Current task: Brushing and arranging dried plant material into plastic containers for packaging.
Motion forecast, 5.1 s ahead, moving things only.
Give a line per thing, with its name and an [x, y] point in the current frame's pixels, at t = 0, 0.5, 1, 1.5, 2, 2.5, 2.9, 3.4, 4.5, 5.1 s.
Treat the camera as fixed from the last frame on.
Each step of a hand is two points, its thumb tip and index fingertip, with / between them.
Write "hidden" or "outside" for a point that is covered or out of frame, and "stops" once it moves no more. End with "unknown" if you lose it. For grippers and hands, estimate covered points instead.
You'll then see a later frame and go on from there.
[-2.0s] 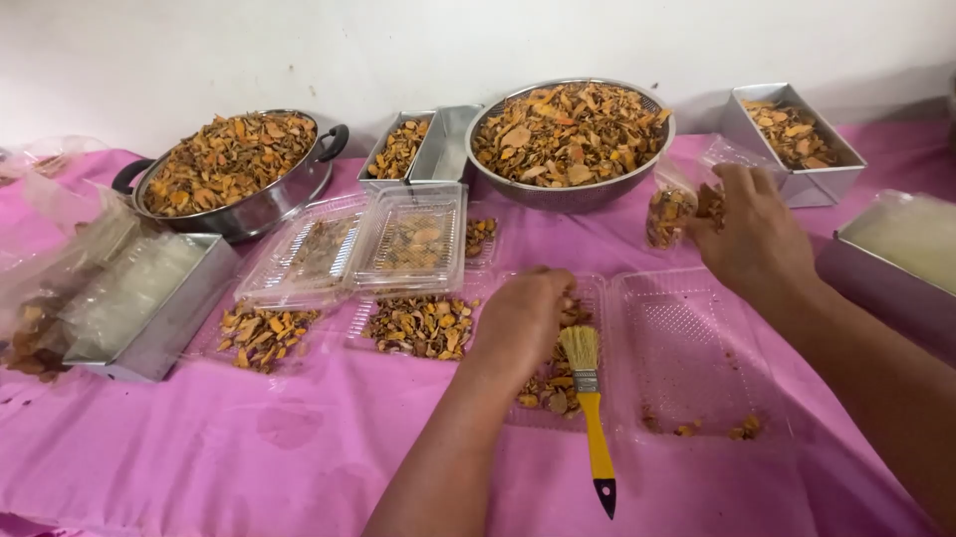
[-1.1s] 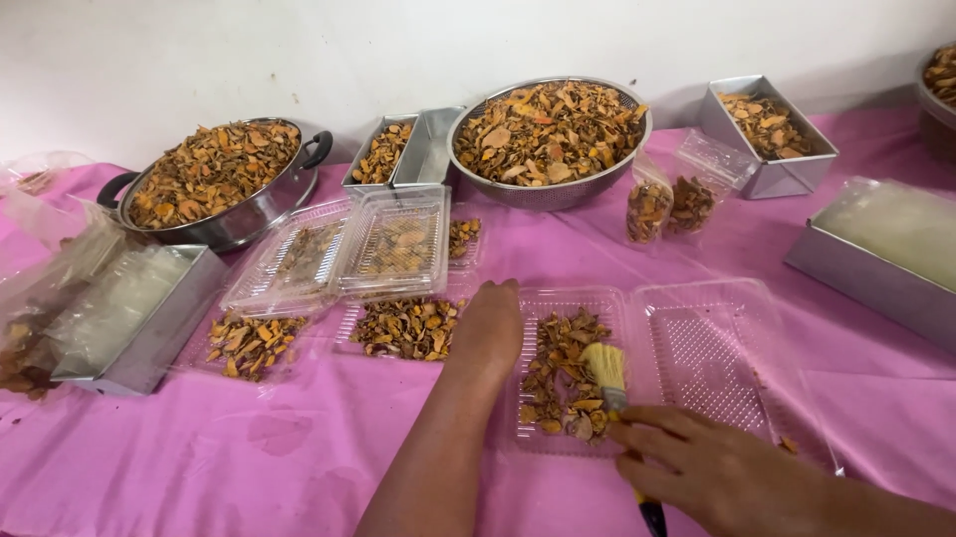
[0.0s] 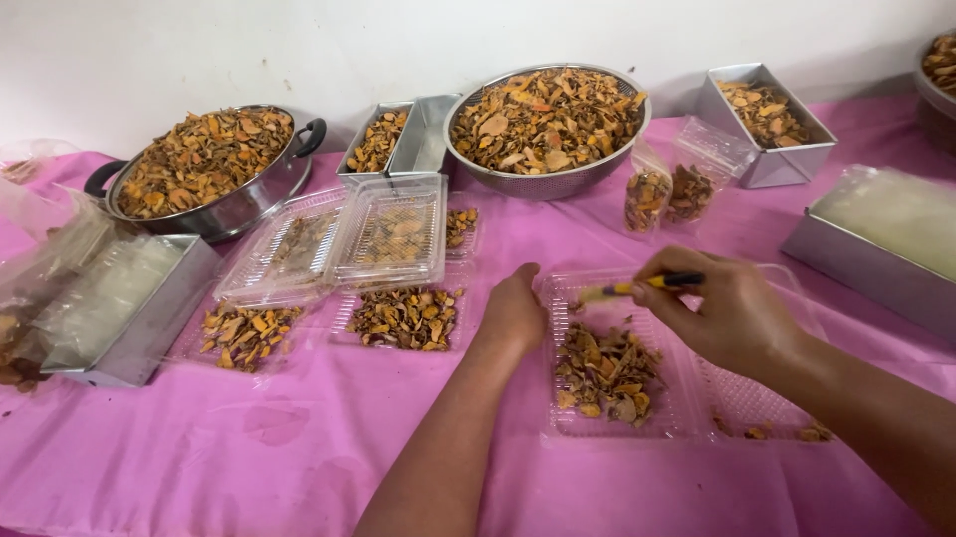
yellow-handled paintbrush: [639, 286] [653, 304] [656, 302] [710, 274] [761, 242] [679, 272] [680, 270] [692, 269] [694, 290] [734, 249]
left hand: [530, 311]/[535, 265] [527, 305]/[532, 268] [529, 308]/[539, 276] [542, 296]/[541, 263] [591, 366]/[643, 360] [636, 405]/[648, 422] [609, 408]/[629, 417] [606, 397]/[610, 405] [578, 316]/[589, 287] [583, 285]/[584, 258]
right hand: [638, 294]/[637, 288] [651, 312]/[647, 300] [649, 306]/[652, 299] [708, 267]/[698, 257] [739, 237]/[746, 235] [668, 275]/[674, 272] [673, 273]/[676, 272] [685, 267]/[684, 268] [694, 265]/[684, 278] [756, 212]/[748, 230]

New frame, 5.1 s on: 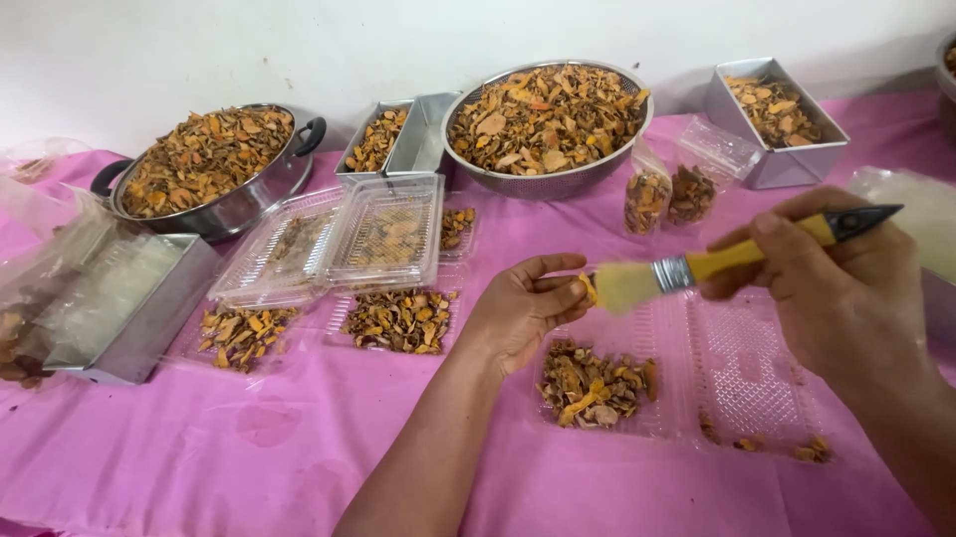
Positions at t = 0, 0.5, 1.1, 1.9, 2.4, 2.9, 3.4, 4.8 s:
yellow-handled paintbrush: [732, 260] [801, 223] [851, 223] [710, 291] [809, 232] [830, 240] [799, 261] [784, 272]
orange dried plant chip: [589, 286] [593, 293] [610, 300] [610, 300] [610, 300] hidden hidden hidden
brown dried plant chip: hidden hidden hidden [609, 341] [601, 335] [615, 299] [600, 316] [600, 316]
left hand: [579, 291]/[581, 262] [578, 288]/[588, 274] [612, 378]/[638, 399] [599, 321]/[597, 319] [594, 325]/[600, 321] [574, 319]/[589, 320] [531, 380]/[562, 387] [538, 399]/[600, 376]
right hand: [757, 220]/[748, 239] [828, 168]/[829, 194] [855, 174]/[864, 182] [709, 273]/[706, 267] [830, 198]/[825, 206] [841, 195]/[846, 210] [796, 231]/[809, 234] [779, 238]/[781, 256]

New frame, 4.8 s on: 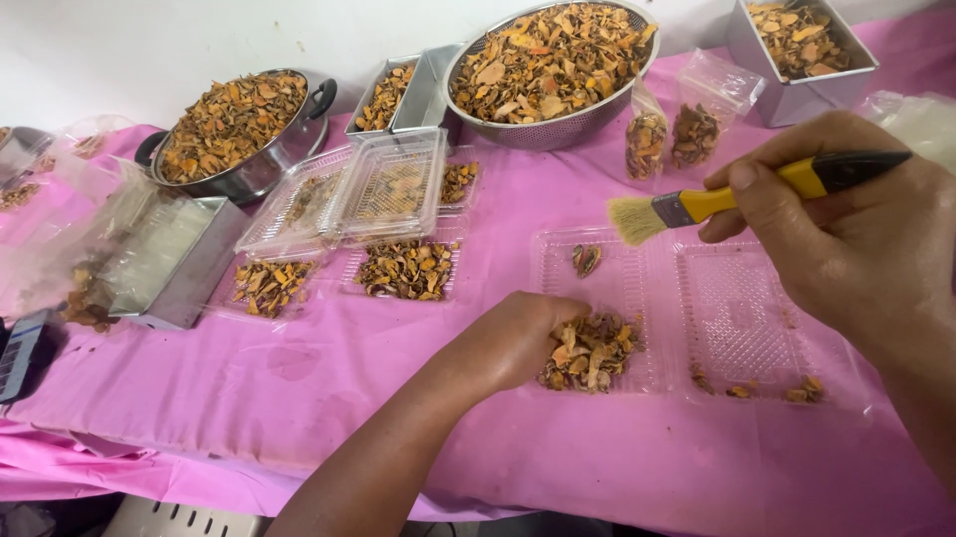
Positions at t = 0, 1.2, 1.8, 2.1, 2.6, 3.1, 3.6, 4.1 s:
yellow-handled paintbrush: [742, 194] [682, 202] [750, 171] [754, 173] [765, 176] [734, 202] [666, 287] [682, 229]
thin orange dried plant strip: hidden hidden hidden hidden hidden [569, 339] [558, 303] [553, 299]
left hand: [526, 334]/[589, 314] [564, 308]/[559, 252] [572, 240]/[591, 261] [570, 353]/[586, 362] [563, 364]/[584, 374] [551, 343]/[580, 285] [538, 300]/[534, 246] [539, 296]/[523, 228]
right hand: [738, 159]/[741, 178] [708, 168]/[704, 189] [784, 124]/[786, 137] [794, 116]/[783, 124] [780, 127]/[780, 140] [728, 164]/[730, 181] [652, 273]/[654, 286] [689, 205]/[689, 212]

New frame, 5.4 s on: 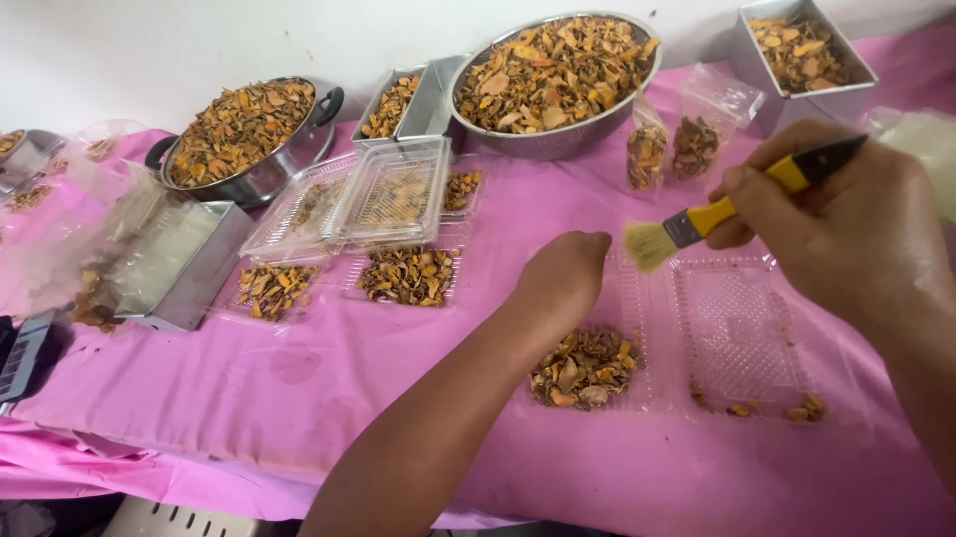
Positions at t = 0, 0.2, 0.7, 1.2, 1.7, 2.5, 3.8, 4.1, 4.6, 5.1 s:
yellow-handled paintbrush: [735, 204] [746, 200] [722, 225] [706, 245] [660, 285] [657, 258] [735, 225] [737, 229] [728, 234] [719, 239]
tan dried plant chip: hidden hidden hidden [576, 365] [545, 304] [552, 281] hidden hidden hidden hidden
left hand: [574, 276]/[588, 277] [536, 337]/[574, 340] [541, 384]/[557, 374] [547, 353]/[575, 360] [540, 304]/[540, 299] [542, 279]/[541, 270] [566, 400]/[580, 418] [558, 391]/[580, 407] [553, 392]/[580, 408] [546, 377]/[573, 385]
right hand: [732, 176]/[733, 186] [737, 169]/[742, 179] [712, 193]/[716, 209] [700, 216]/[697, 221] [663, 282]/[655, 276] [688, 206]/[661, 232] [722, 194]/[722, 217] [720, 197]/[724, 220] [714, 203]/[720, 228] [710, 210]/[716, 225]

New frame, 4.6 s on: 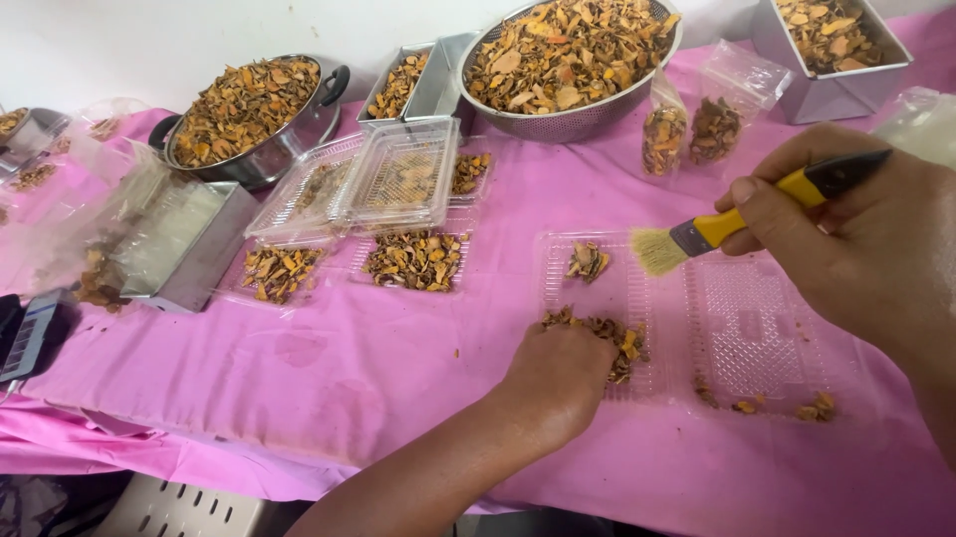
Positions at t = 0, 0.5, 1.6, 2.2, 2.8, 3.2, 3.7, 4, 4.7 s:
yellow-handled paintbrush: [750, 213] [740, 220] [691, 262] [682, 258] [772, 199] [770, 203] [757, 220] [691, 289] [749, 208]
thin orange dried plant strip: hidden hidden hidden hidden hidden hidden [592, 346] [574, 292] [580, 254]
left hand: [559, 377]/[586, 393] [553, 361]/[580, 370] [563, 312]/[574, 299] [560, 288]/[567, 274] [555, 259]/[563, 259] [570, 371]/[583, 388] [575, 335]/[596, 306] [558, 294]/[558, 249] [559, 247]/[577, 226]
right hand: [736, 181]/[741, 207] [732, 188]/[737, 204] [706, 216]/[686, 250] [699, 220]/[684, 251] [780, 154]/[777, 177] [776, 158]/[781, 174] [752, 183]/[748, 197] [687, 269]/[675, 288] [770, 161]/[764, 185]

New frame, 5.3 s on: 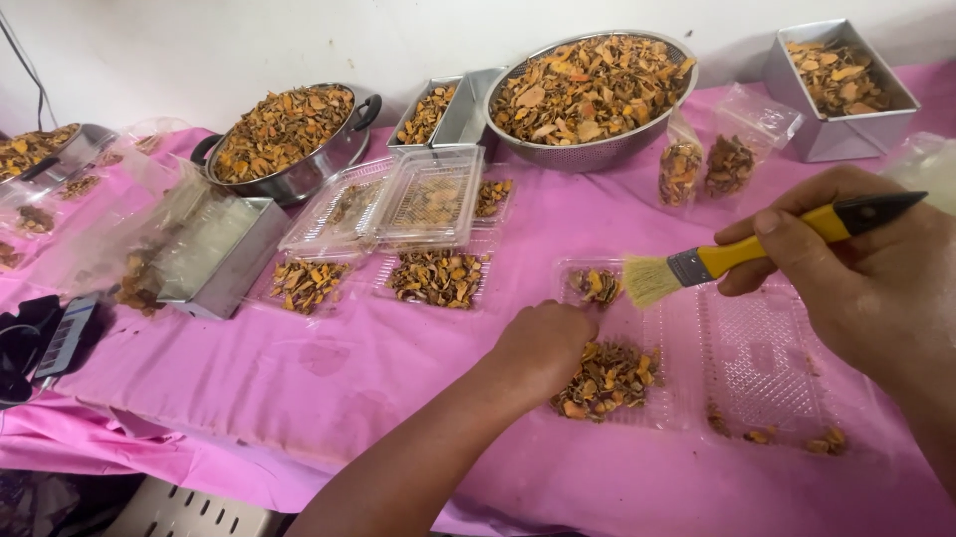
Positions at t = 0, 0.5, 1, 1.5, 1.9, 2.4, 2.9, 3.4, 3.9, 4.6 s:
yellow-handled paintbrush: [759, 246] [757, 251] [713, 275] [681, 311] [697, 302] [706, 254] [803, 203] [798, 209] [785, 221] [773, 230]
small dried plant chip: hidden hidden [596, 343] [584, 334] [589, 339] [581, 287] hidden hidden hidden hidden
left hand: [540, 347]/[584, 337] [543, 350]/[582, 340] [591, 346]/[600, 334] [584, 341]/[586, 324] [583, 340]/[589, 326] [571, 295]/[571, 276] [585, 275]/[603, 285] [561, 351]/[611, 345] [585, 387]/[603, 403] [591, 395]/[613, 400]
right hand: [762, 210]/[763, 229] [757, 217]/[753, 232] [713, 251]/[713, 258] [683, 278]/[677, 298] [700, 267]/[692, 289] [735, 217]/[721, 240] [832, 157]/[827, 178] [823, 165]/[824, 181] [803, 178]/[798, 197] [788, 185]/[789, 208]

